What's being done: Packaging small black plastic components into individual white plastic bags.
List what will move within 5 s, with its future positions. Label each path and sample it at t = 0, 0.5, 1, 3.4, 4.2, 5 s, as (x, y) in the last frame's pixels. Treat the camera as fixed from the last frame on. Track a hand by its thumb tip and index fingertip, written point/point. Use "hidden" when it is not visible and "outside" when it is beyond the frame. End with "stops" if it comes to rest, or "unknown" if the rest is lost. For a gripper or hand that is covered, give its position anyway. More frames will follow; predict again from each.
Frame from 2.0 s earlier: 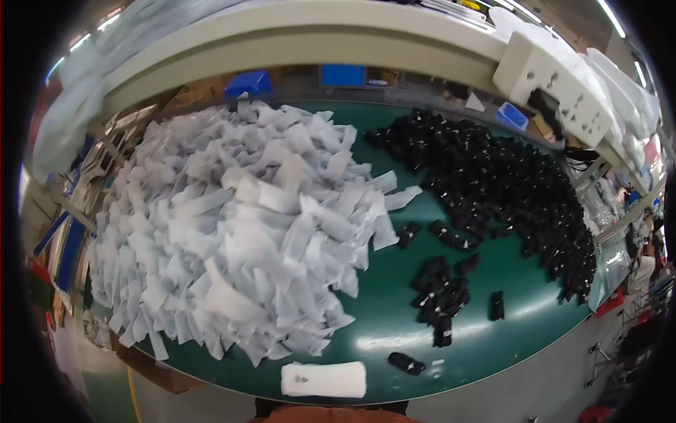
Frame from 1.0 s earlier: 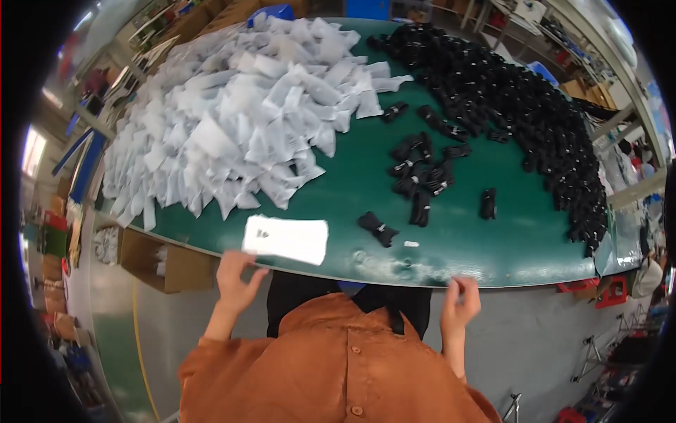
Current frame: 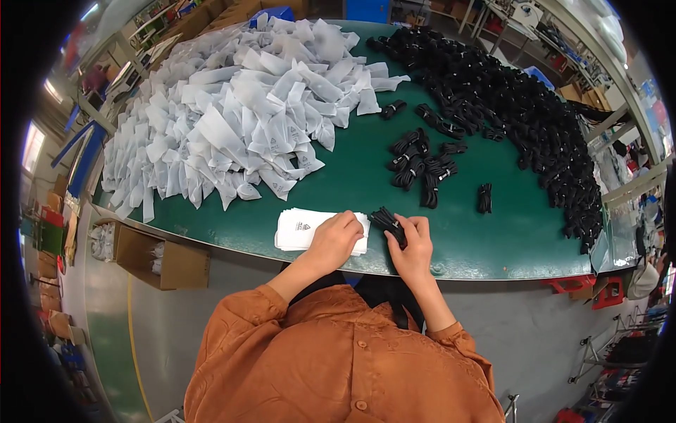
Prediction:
stack of white bags: (317, 231) (316, 231) (316, 231) (335, 235) (340, 226) (340, 226)
coiled black cable: (389, 225) (384, 238) (364, 250) hidden hidden hidden
coiled black cable: (407, 173) (407, 173) (407, 173) (407, 173) (407, 194) (402, 238)
small white plastic bag: hidden (317, 230) (310, 227) (319, 119) stops
left hand: (360, 238)/(357, 232) (352, 233)/(350, 231) (351, 242)/(350, 240) (316, 257)/(310, 221) (377, 251)/(378, 238) (379, 240)/(376, 237)
right hand: (390, 234)/(398, 216) (388, 247)/(393, 227) (358, 251)/(372, 245) unknown

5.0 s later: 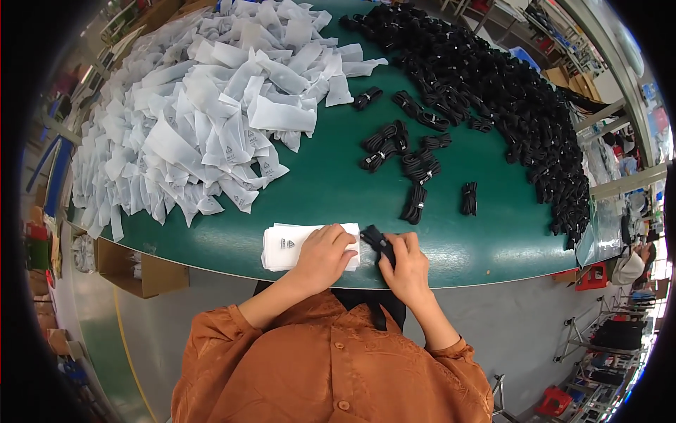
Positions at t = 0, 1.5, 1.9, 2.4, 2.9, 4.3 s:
coiled black cable: (378, 243) (371, 263) (356, 257) (322, 179) hidden hidden
coiled black cable: (414, 204) (414, 204) (414, 204) (414, 204) (411, 201) (372, 266)
small white plastic bag: hidden (314, 233) (309, 220) (323, 194) (317, 152) (305, 158)
left hand: (353, 249)/(349, 247) (346, 247)/(344, 246) (344, 250)/(344, 249) (313, 170)/(327, 166) (305, 131)/(310, 135) (353, 259)/(351, 259)
right hand: (385, 257)/(388, 234) (378, 277)/(379, 257) (353, 261)/(363, 251) (364, 231)/(377, 206) (398, 210)/(414, 188) (365, 274)/(371, 254)

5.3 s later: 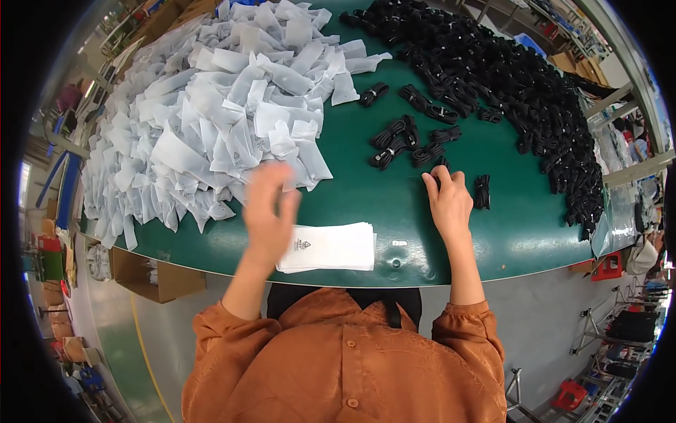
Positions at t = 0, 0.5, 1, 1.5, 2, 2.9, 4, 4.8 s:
coiled black cable: (439, 167) (401, 243) (384, 264) (377, 258) hidden hidden hidden hidden
coiled black cable: (482, 191) (482, 191) (482, 191) (482, 191) (482, 188) (399, 244) (377, 252) hidden
small white plastic bag: hidden (320, 245) (324, 234) (321, 235) (300, 145) (299, 146) (299, 146) hidden
small white plastic bag: hidden hidden hidden hidden hidden (318, 246) (312, 236) (331, 139)
left hand: (294, 193)/(290, 177) (362, 251)/(360, 248) (357, 254)/(356, 251) (354, 245)/(353, 243) (259, 131)/(262, 120) (365, 248)/(360, 246) (359, 245)/(353, 243) (305, 106)/(309, 109)
right hand: (428, 178)/(435, 171) (399, 250)/(410, 234) (384, 273)/(386, 259) (366, 266)/(372, 250) (476, 188)/(480, 182) (395, 251)/(407, 232) (377, 260)/(379, 244) (382, 125)/(385, 110)

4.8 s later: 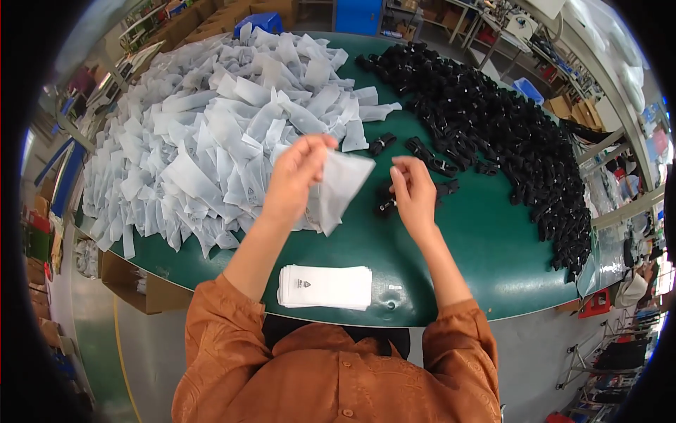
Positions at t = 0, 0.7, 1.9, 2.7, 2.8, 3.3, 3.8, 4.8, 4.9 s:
coiled black cable: (381, 144) (423, 186) (378, 303) (367, 261) hidden hidden hidden hidden hidden
coiled black cable: (387, 204) (387, 204) (387, 204) (387, 204) (387, 204) (399, 259) (394, 289) (372, 276) hidden
small white plastic bag: (340, 185) (359, 158) stops
small white plastic bag: hidden hidden (329, 280) (355, 261) (337, 215) (354, 181) stops
small white plastic bag: hidden hidden hidden hidden hidden hidden (325, 285) (351, 288) (357, 255)
left hand: (324, 156)/(327, 158) (356, 296)/(358, 285) (359, 295)/(357, 293) (350, 251)/(348, 252) (311, 194)/(321, 194) (360, 301)/(361, 287) (357, 287)/(356, 285) (356, 273)/(354, 271) (336, 234)/(338, 230)
right hand: (389, 177)/(393, 163) (414, 187)/(417, 180) (385, 304)/(384, 292) (389, 276)/(390, 265) (409, 247)/(412, 234) (399, 267)/(404, 251) (398, 297)/(403, 282) (371, 295)/(386, 276) (389, 266)/(399, 253)

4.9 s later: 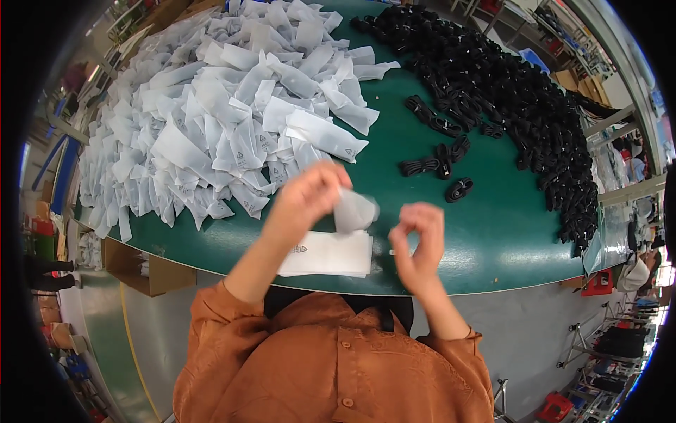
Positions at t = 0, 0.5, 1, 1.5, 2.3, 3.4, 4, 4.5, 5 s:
coiled black cable: (418, 166) (415, 193) (381, 256) (380, 270) (387, 234) hidden hidden hidden hidden
coiled black cable: (458, 189) (458, 189) (458, 189) (458, 189) (458, 189) (458, 189) (441, 204) (395, 246) (389, 245)
small white plastic bag: (354, 210) (327, 131) (327, 131) (327, 131) (327, 131) hidden hidden hidden hidden
small white plastic bag: hidden hidden (320, 251) (328, 247) (349, 224) (363, 163) (316, 130) stops
left hand: (335, 192)/(337, 188) (366, 265)/(365, 255) (357, 251)/(354, 249) (359, 264)/(357, 261) (358, 235)/(352, 233) (346, 145)/(347, 145) (347, 246)/(347, 239) (361, 254)/(360, 250) (366, 248)/(361, 247)
right hand: (393, 228)/(404, 214) (410, 201)/(422, 188) (395, 267)/(393, 251) (381, 281)/(377, 265) (389, 242)/(397, 229) (433, 206)/(430, 186) (440, 210)/(451, 198) (402, 250)/(403, 241) (383, 274)/(380, 262)

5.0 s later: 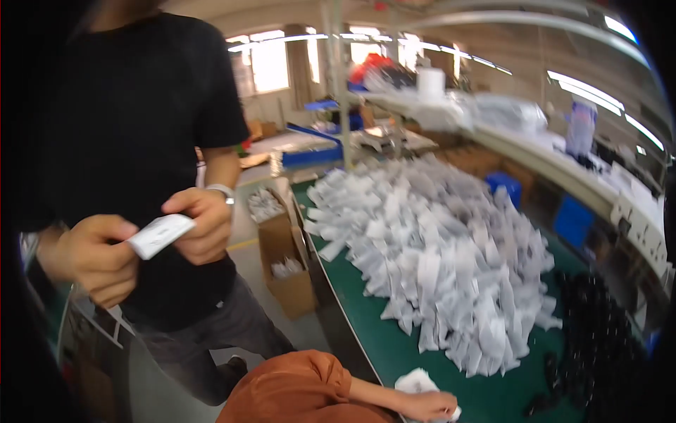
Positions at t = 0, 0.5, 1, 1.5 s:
coiled black cable: (484, 410) (489, 406) (496, 402) hidden
small white plastic bag: (431, 401) (438, 404) (447, 406) (496, 330)
left hand: (446, 416)/(444, 414) (453, 400)/(449, 396) (465, 396)/(462, 398) (476, 341)/(483, 331)
right hand: outside outside/(456, 419) (457, 414)/(472, 408) (537, 400)/(547, 397)

